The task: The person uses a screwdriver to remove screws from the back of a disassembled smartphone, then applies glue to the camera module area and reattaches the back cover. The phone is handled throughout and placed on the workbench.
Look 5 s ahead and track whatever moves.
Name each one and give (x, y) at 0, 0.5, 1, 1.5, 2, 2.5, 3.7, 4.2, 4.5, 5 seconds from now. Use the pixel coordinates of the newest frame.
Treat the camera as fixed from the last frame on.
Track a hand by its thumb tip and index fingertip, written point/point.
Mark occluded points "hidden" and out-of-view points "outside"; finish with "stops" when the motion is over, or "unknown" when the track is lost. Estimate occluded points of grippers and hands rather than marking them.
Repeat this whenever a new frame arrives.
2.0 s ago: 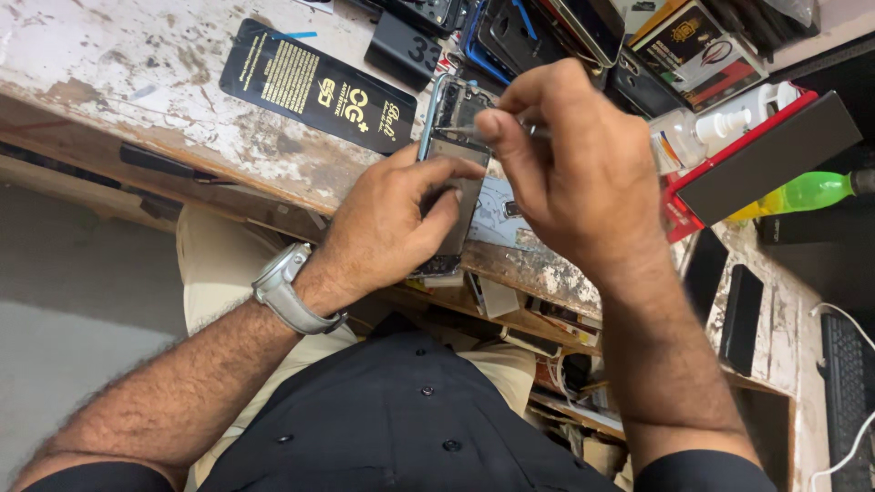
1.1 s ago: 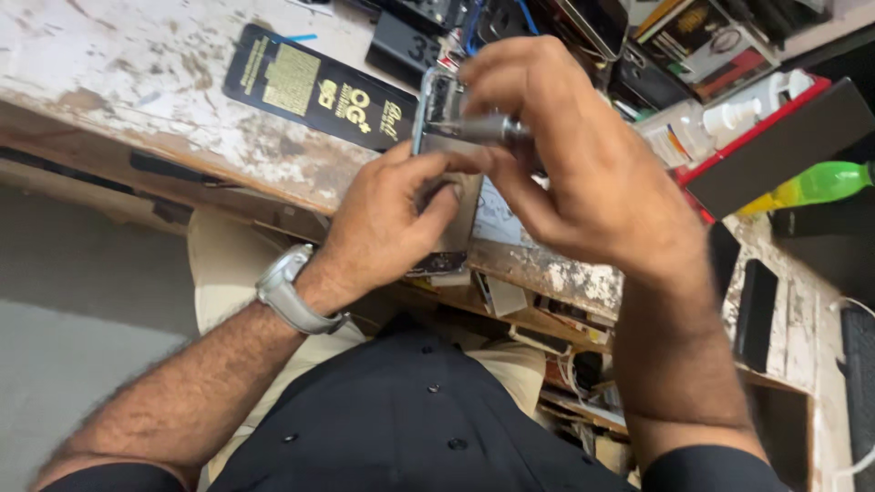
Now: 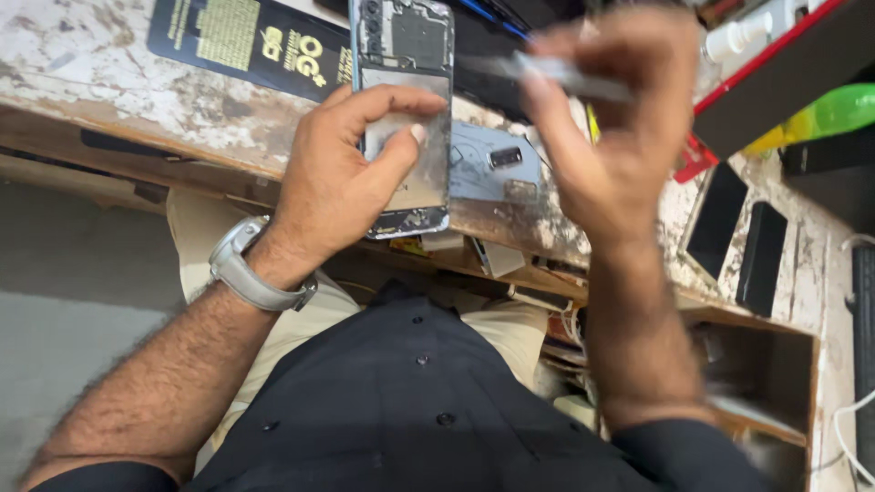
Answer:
opened smartphone: (406, 120) (404, 114) (415, 123) (416, 120) (416, 122) (420, 130) stops
silver precision screwdriver: (554, 75) (534, 180) (531, 161) (525, 155) (534, 156) (512, 117) (502, 108) (492, 76) (512, 77) (498, 61)
left hand: (412, 138)/(434, 107) (412, 128)/(431, 112) (437, 151)/(451, 130) (439, 147)/(443, 136) (437, 146)/(443, 126) (427, 159)/(446, 135) (428, 162)/(448, 137) (421, 156)/(442, 129) stops
right hand: (532, 72)/(584, 44) (521, 179)/(550, 163) (535, 162)/(587, 155) (530, 154)/(582, 147) (527, 156)/(579, 155) (507, 120)/(550, 115) (499, 121)/(510, 93) (503, 63)/(511, 28) (481, 75)/(481, 26) (491, 40)/outside

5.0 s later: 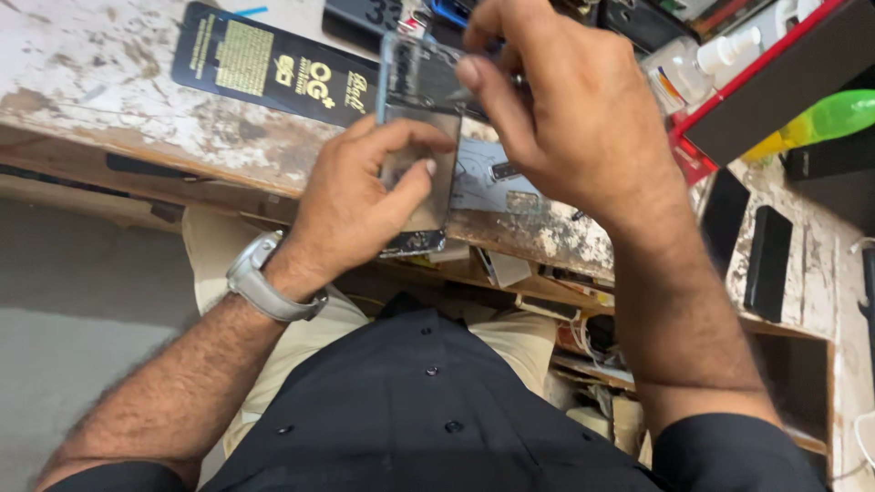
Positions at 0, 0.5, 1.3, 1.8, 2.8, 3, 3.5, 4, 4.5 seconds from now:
opened smartphone: (418, 145) (415, 146) (395, 124) (387, 123) (435, 188) (436, 191) (439, 206) (457, 212) (460, 213)
silver precision screwdriver: (479, 85) (494, 99) (654, 223) (651, 224) (639, 228) stops
black camera lens cover: (505, 171) (505, 171) (505, 171) (501, 164) (466, 175) (465, 182) (473, 214) (468, 148) (443, 161)
left hand: (422, 169)/(439, 144) (420, 166)/(440, 142) (409, 136)/(415, 115) (398, 137)/(408, 114) (449, 187)/(448, 193) (450, 194)/(449, 200) (450, 203)/(457, 180) (448, 222)/(419, 122) (440, 224)/(413, 134)
right hand: (478, 63)/(491, 24) (464, 96)/(456, 38) (637, 204)/(645, 201) (508, 176)/(518, 153) (462, 208)/(493, 156) (458, 212)/(482, 166) (497, 223)/(497, 201) (468, 174)/(484, 144) (431, 192)/(452, 160)

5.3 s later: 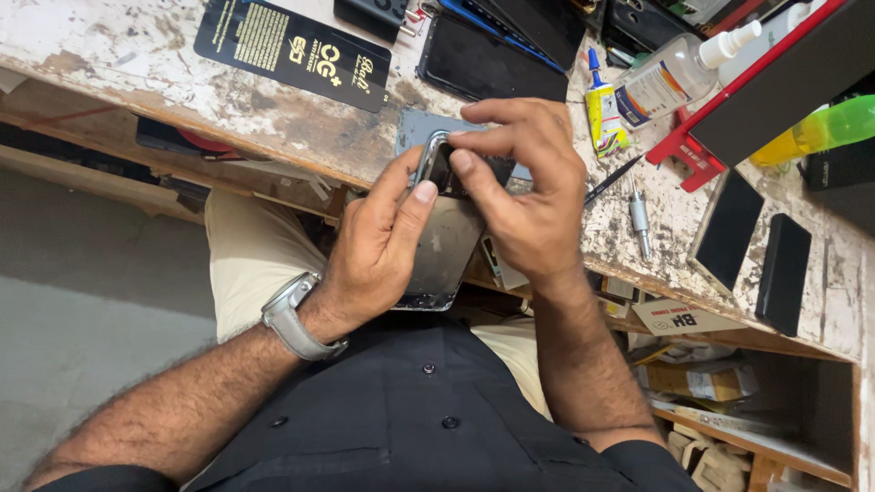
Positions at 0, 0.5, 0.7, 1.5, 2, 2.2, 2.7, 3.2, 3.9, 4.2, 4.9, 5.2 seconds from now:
opened smartphone: (447, 223) (437, 227) (437, 227) (424, 221) (412, 210) (410, 204) (420, 207) (433, 213) (435, 215) (437, 215) (428, 203) (422, 195)
black camera lens cover: (440, 164) (433, 164) (432, 164) (427, 146) (396, 137) (387, 128) (397, 133) (408, 139) (411, 144) (411, 145) (395, 135) (384, 131)
yellow glue tube: (604, 115) (604, 115) (604, 115) (604, 115) (604, 115) (612, 107) (541, 183) (537, 177) (560, 146) (538, 133) (525, 150) (518, 165)
blue glue cap with pin: (592, 57) (592, 57) (592, 57) (592, 57) (596, 64) (581, 67) (448, 193) (451, 192) (455, 207) (457, 209) (443, 196) (436, 186)
left hand: (425, 186)/(436, 141) (436, 196)/(434, 151) (432, 192)/(435, 151) (415, 186)/(425, 139) (413, 186)/(362, 91) (420, 189)/(409, 116) (444, 214)/(446, 188) (441, 206)/(448, 203) (444, 222)/(449, 215) (448, 224)/(453, 219) (437, 212)/(444, 210) (428, 200)/(438, 202)
right hand: (453, 155)/(461, 138) (453, 143)/(445, 129) (452, 145)/(444, 129) (624, 125)/(649, 131) (582, 142)/(631, 122) (615, 120)/(637, 119) (565, 187)/(573, 176) (600, 184)/(554, 181) (576, 136)/(550, 165) (547, 116)/(535, 150) (536, 131)/(529, 168) (530, 140)/(528, 171)

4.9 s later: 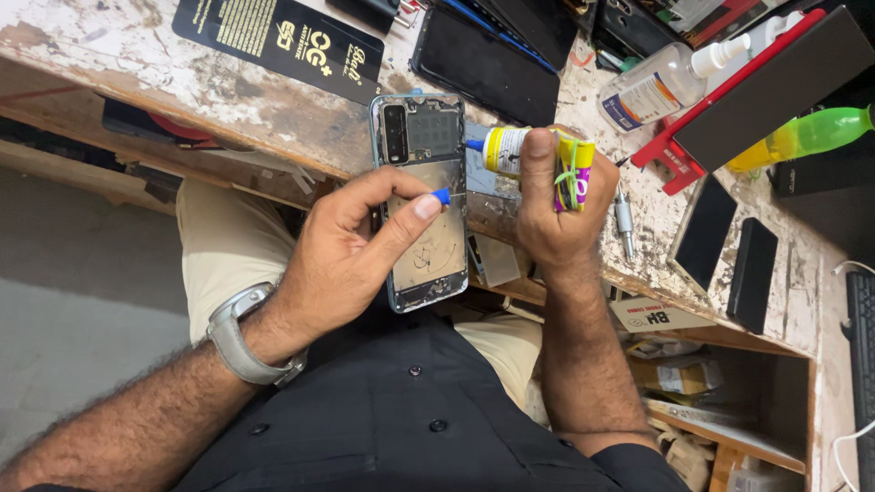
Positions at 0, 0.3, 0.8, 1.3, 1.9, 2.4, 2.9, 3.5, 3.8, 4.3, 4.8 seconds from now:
opened smartphone: (421, 202) (415, 194) (400, 172) (382, 146) (378, 147) (384, 146) (382, 142) (410, 163) (418, 173) (431, 202) (435, 204)
black camera lens cover: (395, 133) (386, 125) (361, 101) (329, 70) hidden hidden (327, 76) (374, 103) (387, 120) (405, 140) (414, 155)
yellow glue tube: (530, 154) (524, 168) (513, 181) (509, 198) (501, 223) (471, 244) (473, 244) (456, 201) (460, 189) (464, 164) (486, 129)
blue glue cap with pin: (442, 198) (435, 187) (416, 158) (390, 120) (378, 105) (384, 108) (375, 105) (404, 162) (411, 194) (431, 230) (438, 241)
left hand: (431, 213)/(437, 210) (422, 200)/(431, 201) (402, 172)/(412, 176) (371, 135)/(385, 142) (357, 124)/(370, 128) (361, 125)/(375, 137) (347, 122)/(367, 133) (372, 165)/(395, 183) (386, 193)/(403, 211) (409, 226)/(428, 248) (419, 242)/(436, 255)
right hand: (536, 132)/(525, 168) (529, 141)/(523, 172) (516, 159)/(522, 191) (512, 178)/(515, 198) (502, 202)/(508, 232) (469, 225)/(475, 239) (473, 223)/(480, 244) (454, 178)/(462, 203) (457, 162)/(467, 194) (466, 138)/(473, 166) (488, 99)/(496, 142)

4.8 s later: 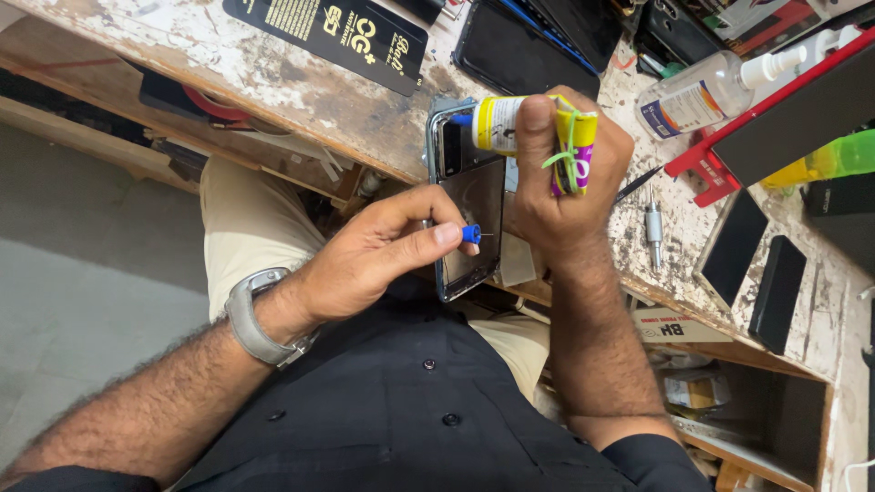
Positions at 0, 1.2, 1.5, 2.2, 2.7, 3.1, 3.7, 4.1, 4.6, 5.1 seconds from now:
opened smartphone: (468, 198) (458, 173) (459, 174) (456, 172) (457, 173) (462, 183) (456, 186) (422, 156) (390, 146) (374, 186)
black camera lens cover: (450, 148) (433, 111) (434, 113) (430, 111) (430, 111) (437, 119) (432, 119) (386, 78) (349, 68) (342, 108)
yellow glue tube: (525, 126) (577, 211) (576, 212) (575, 211) (560, 201) (574, 200) (541, 217) (664, 137) (637, 136) (637, 136)
blue glue cap with pin: (470, 235) (468, 202) (468, 204) (467, 202) (463, 201) (464, 197) (459, 199) (639, 113) (641, 90) (641, 90)
left hand: (449, 234)/(463, 250) (452, 209)/(453, 213) (453, 210)/(453, 214) (453, 211)/(455, 212) (451, 210)/(450, 210) (449, 204)/(449, 207) (447, 198)/(447, 203) (432, 204)/(410, 81) (398, 168)/(302, 16) (369, 140)/(366, 111)
right hand: (531, 96)/(532, 140) (613, 196)/(560, 192) (606, 198)/(563, 192) (606, 202)/(564, 194) (584, 186)/(542, 191) (593, 189)/(539, 194) (539, 211)/(511, 211) (646, 122)/(655, 110) (511, 163)/(504, 137) (481, 166)/(488, 147)

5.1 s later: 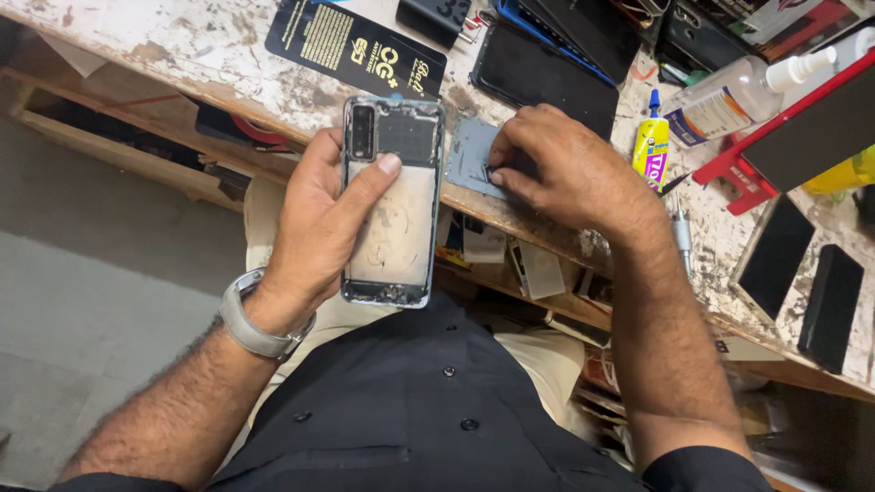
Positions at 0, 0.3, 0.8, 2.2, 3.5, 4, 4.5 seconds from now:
opened smartphone: (391, 202) (390, 212) (402, 215) (396, 213) (431, 188) (417, 173) (451, 177)
black camera lens cover: (361, 133) (363, 139) (377, 146) (369, 148) (395, 128) (414, 136) (423, 140)
blue-grey phone back cover: (476, 156) (476, 156) (476, 156) (520, 174) (604, 129) (472, 171) (456, 171)
SIM card tray: (491, 172) (489, 166) (484, 154) hidden hidden hidden hidden
left hand: (385, 161)/(383, 134) (396, 164)/(397, 137) (414, 172)/(406, 142) (403, 173)/(393, 144) (356, 138)/(401, 117) (358, 154)/(428, 122) (384, 161)/(423, 119)
right hand: (496, 179)/(503, 161) (524, 143)/(518, 133) (511, 149)/(527, 149) (512, 216)/(529, 134) (616, 143)/(619, 139) (436, 215)/(479, 136) (420, 214)/(447, 143)

